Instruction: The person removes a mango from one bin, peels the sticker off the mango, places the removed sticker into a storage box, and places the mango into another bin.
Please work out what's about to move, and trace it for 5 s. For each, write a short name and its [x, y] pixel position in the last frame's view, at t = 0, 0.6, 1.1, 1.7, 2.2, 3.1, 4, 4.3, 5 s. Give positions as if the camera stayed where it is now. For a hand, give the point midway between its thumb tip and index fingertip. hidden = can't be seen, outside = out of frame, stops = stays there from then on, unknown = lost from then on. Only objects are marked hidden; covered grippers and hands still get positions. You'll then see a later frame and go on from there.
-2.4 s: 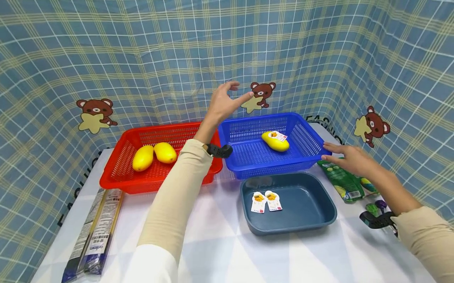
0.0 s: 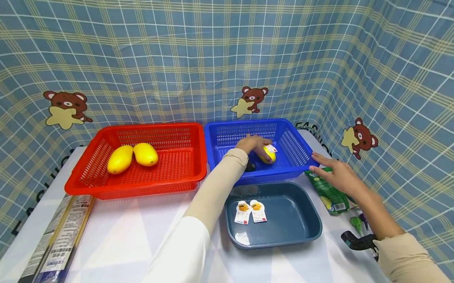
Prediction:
yellow mango: [267, 153] [268, 144] [267, 137] [247, 145] [225, 156] [193, 195] [190, 228] stops
white fruit label sticker: [271, 148] [269, 137] [269, 131] [250, 136] [227, 147] [194, 188] [192, 221] [194, 223] [195, 224]
left hand: [270, 151] [267, 140] [266, 132] [247, 138] [226, 149] [195, 188] [193, 221] [194, 224] [193, 226]

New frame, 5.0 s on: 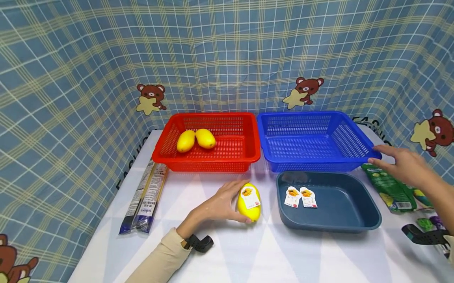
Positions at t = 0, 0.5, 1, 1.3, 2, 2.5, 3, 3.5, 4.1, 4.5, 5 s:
white fruit label sticker: [250, 197] [250, 197] [251, 197] [251, 197] [249, 196] [260, 177] [310, 178] [324, 194] [324, 200] stops
right hand: [370, 155] [328, 165] [277, 191] [263, 202] [255, 203] [265, 175] [313, 176] [324, 192] [322, 203] [318, 200] [304, 191]

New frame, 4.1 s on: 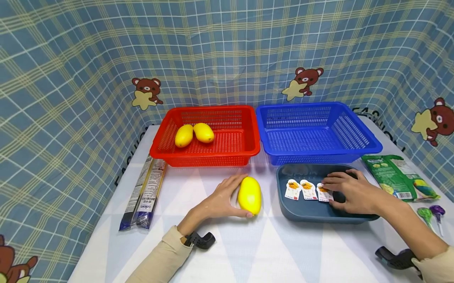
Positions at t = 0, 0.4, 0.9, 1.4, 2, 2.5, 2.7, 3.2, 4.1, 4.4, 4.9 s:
right hand: [323, 196] [319, 192] [305, 184] [289, 183] [275, 187] [268, 190] [266, 191] [261, 193] [254, 195] [251, 198] [249, 198]

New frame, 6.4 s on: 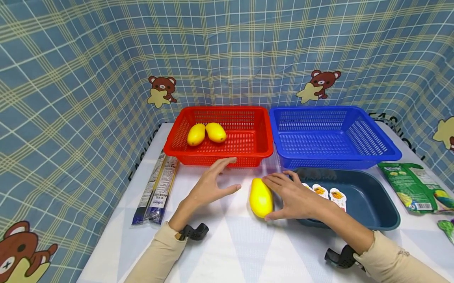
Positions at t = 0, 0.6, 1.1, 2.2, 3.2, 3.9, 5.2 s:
left hand: [236, 173] [230, 169] [223, 166] [206, 155] [191, 152] [178, 149] [167, 149]

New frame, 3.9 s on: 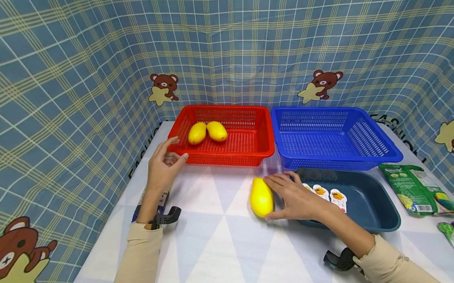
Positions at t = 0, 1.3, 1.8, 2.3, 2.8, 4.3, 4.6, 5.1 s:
yellow mango: hidden [261, 198] [261, 198] [261, 197] [258, 184] [240, 115] [236, 115] [235, 122]
left hand: [179, 146] [168, 147] stops

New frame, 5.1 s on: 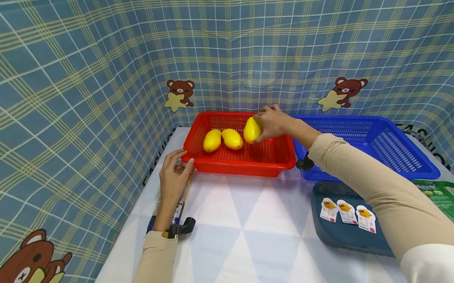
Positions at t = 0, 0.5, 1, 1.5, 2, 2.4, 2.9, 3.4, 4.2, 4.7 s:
yellow mango: [253, 130] [252, 138] [247, 126] [245, 131] [244, 139] stops
right hand: [251, 131] [250, 139] [246, 126] [244, 132] [243, 139] [242, 140] [241, 141] [239, 142] [251, 137] [271, 145]

